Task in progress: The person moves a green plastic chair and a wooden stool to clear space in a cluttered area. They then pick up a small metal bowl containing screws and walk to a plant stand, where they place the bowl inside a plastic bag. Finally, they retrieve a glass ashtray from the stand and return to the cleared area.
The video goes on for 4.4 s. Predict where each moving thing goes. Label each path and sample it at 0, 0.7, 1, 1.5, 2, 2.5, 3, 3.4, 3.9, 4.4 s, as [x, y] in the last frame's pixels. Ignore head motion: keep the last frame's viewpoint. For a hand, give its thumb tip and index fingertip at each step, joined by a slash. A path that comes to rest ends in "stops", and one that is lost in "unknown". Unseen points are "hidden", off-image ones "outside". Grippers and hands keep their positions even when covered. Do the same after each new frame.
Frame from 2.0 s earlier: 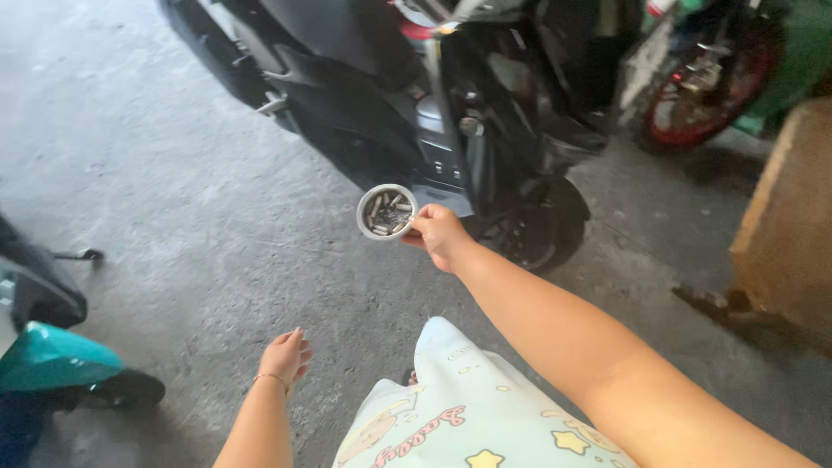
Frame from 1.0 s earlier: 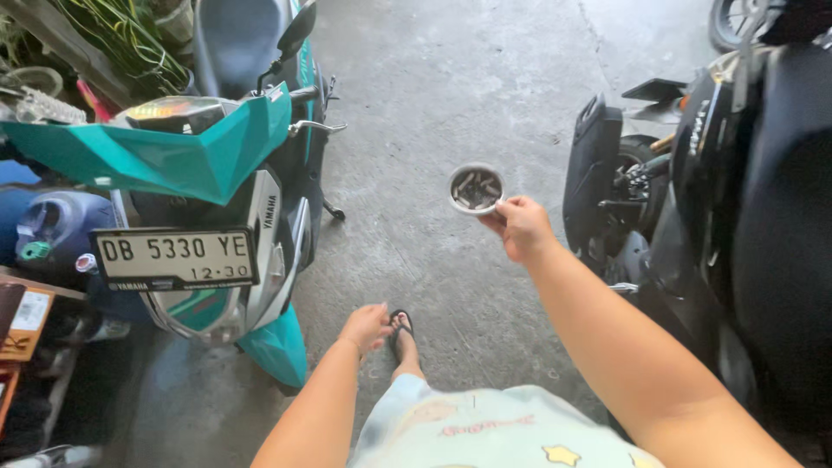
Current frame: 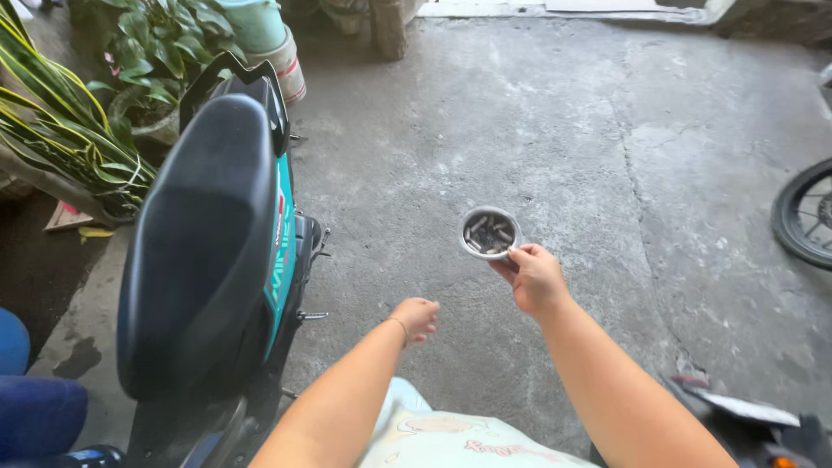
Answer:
small round metal bowl: [489, 233] [496, 41] outside outside outside outside outside outside outside outside
left hand: [437, 306]/[438, 311] [454, 99]/[455, 105] [466, 24]/[467, 31] outside outside outside outside outside outside outside
right hand: [512, 249]/[511, 248] [511, 49]/[512, 52] outside outside outside outside outside outside outside outside

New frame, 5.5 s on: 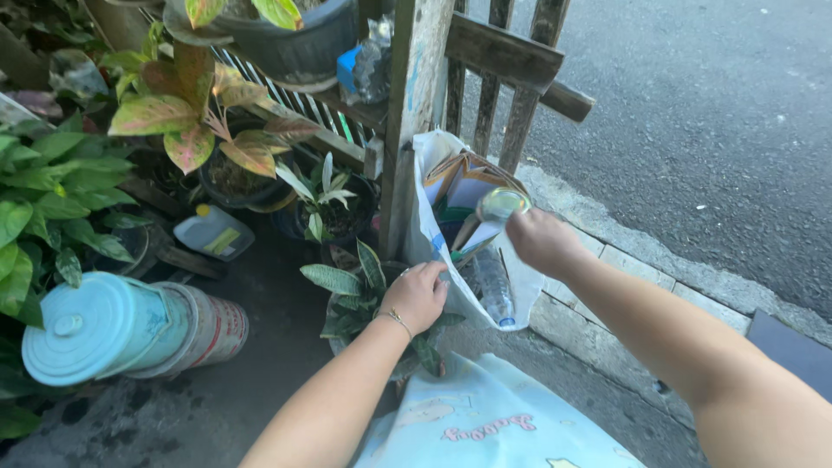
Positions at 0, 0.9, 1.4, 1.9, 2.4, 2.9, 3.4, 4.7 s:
small round metal bowl: [502, 205] [496, 223] [483, 131] [471, 185] [472, 154] [494, 188] [508, 177] [349, 252]
left hand: [443, 284]/[444, 270] [485, 241]/[486, 251] [457, 164]/[461, 170] [454, 192]/[454, 199] [448, 182]/[451, 185] [470, 196]/[468, 199] [483, 185]/[482, 189] [328, 268]/[332, 271]
right hand: [516, 231]/[520, 223] [503, 260]/[503, 251] [539, 305]/[548, 278] [559, 315]/[567, 290] [551, 314]/[559, 291] [553, 317]/[562, 295] [569, 337]/[581, 315] [363, 112]/[372, 53]

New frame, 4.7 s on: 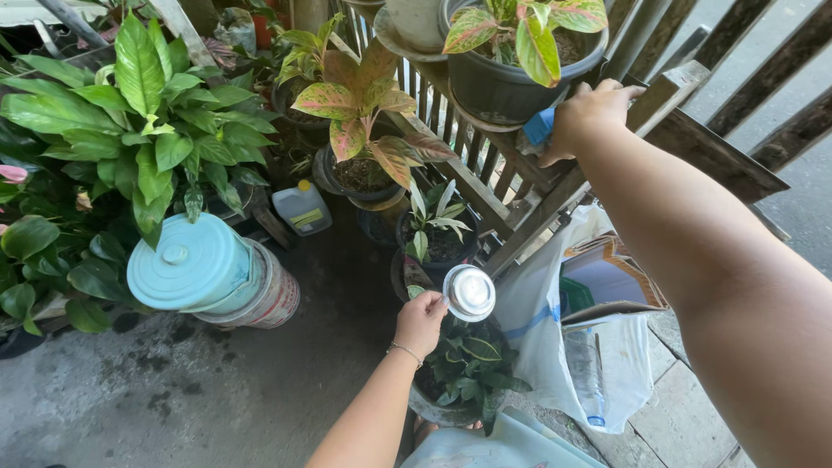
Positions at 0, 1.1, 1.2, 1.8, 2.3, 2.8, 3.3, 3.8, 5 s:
small round metal bowl: [469, 292] [459, 277] [457, 271] [531, 244] [534, 139] [571, 123] [636, 303] [675, 368] [701, 359]
scalloped glass ashtray: [562, 124] [612, 133] [642, 195] [677, 330] [711, 388] [702, 389] [700, 376] [697, 393] [720, 379]
left hand: [446, 301]/[445, 305] [436, 286]/[434, 288] [435, 282]/[434, 283] [500, 257]/[498, 259] [508, 153]/[507, 154] [546, 128]/[544, 131] [600, 293]/[603, 293] [641, 342]/[652, 326] [688, 358]/[683, 323]
right hand: [545, 171]/[573, 120] [609, 147]/[635, 117] [711, 184]/[662, 159] [767, 360]/[701, 310] [800, 429]/[739, 373] [792, 426]/[731, 370] [782, 399]/[724, 357] [773, 408]/[703, 361] [782, 386]/[731, 362]

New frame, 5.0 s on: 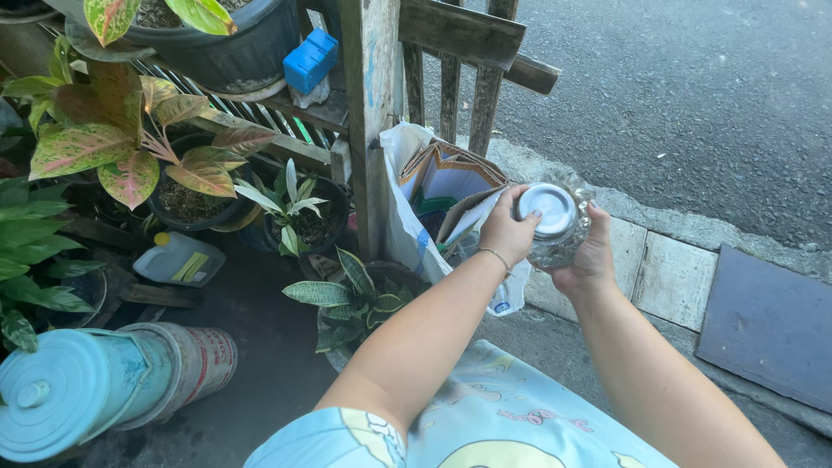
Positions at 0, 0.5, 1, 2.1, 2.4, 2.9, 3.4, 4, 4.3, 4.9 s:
small round metal bowl: [546, 211] [528, 199] [487, 192] [391, 216] [374, 199] [344, 140] [532, 147] [539, 187] [549, 186] [556, 167]
scalloped glass ashtray: [562, 221] [552, 189] [536, 168] outside outside [508, 65] [547, 151] [574, 159] [580, 160] [576, 152]
left hand: [536, 216]/[522, 188] [525, 208]/[512, 176] [486, 201]/[471, 169] [393, 227]/[367, 200] [378, 211]/[349, 183] [347, 158]/[310, 126] [519, 150]/[503, 125] [531, 181]/[512, 169] [534, 178]/[525, 171] [538, 169]/[542, 177]
right hand: [594, 204]/[565, 201] [564, 195]/[571, 171] [530, 186]/[548, 150] [379, 7]/outside [370, 24]/outside [612, 58]/[496, 15] [621, 137]/[532, 121] [630, 154]/[565, 131] [627, 149]/[596, 110] [617, 149]/[603, 94]

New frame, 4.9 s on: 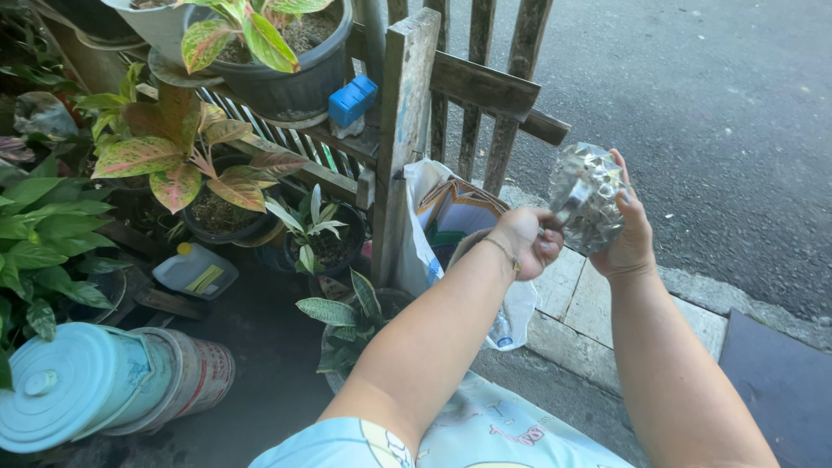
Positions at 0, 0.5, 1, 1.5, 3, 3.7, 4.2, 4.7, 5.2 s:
small round metal bowl: [567, 212] [537, 210] [419, 229] [403, 234] [542, 208] [489, 170] [391, 205] [367, 165] [391, 115]
scalloped glass ashtray: [585, 198] [575, 182] [478, 52] outside [549, 174] [545, 167] outside [440, 17] [589, 137]
left hand: [550, 213]/[553, 220] [516, 215]/[518, 221] [401, 232]/[406, 227] [387, 239]/[388, 230] [526, 198]/[552, 176] [467, 188]/[473, 158] [383, 223]/[366, 194] [363, 183]/[348, 155] [384, 131]/[401, 103]
right hand: [621, 197]/[610, 151] [599, 174]/[579, 143] [465, 93]/outside [409, 18]/outside [564, 127]/[528, 165] [556, 129]/[528, 144] outside [440, 50]/outside [604, 128]/[601, 95]

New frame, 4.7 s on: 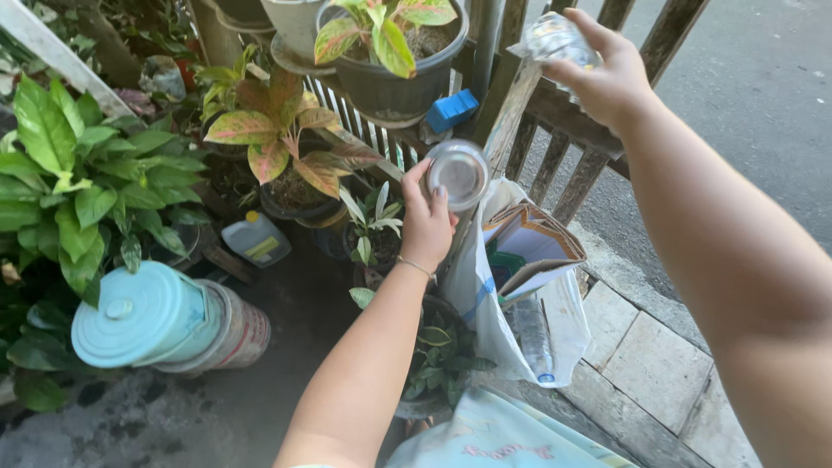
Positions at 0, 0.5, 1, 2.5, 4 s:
small round metal bowl: [455, 174] [488, 131] [485, 142] outside hidden
scalloped glass ashtray: [559, 45] [692, 188] [696, 249] outside hidden
left hand: [448, 191]/[439, 162] [477, 145]/[500, 121] [477, 155]/[502, 129] outside unknown
right hand: [553, 77]/[574, 21] [714, 182]/[714, 147] [745, 243]/[703, 217] outside unknown

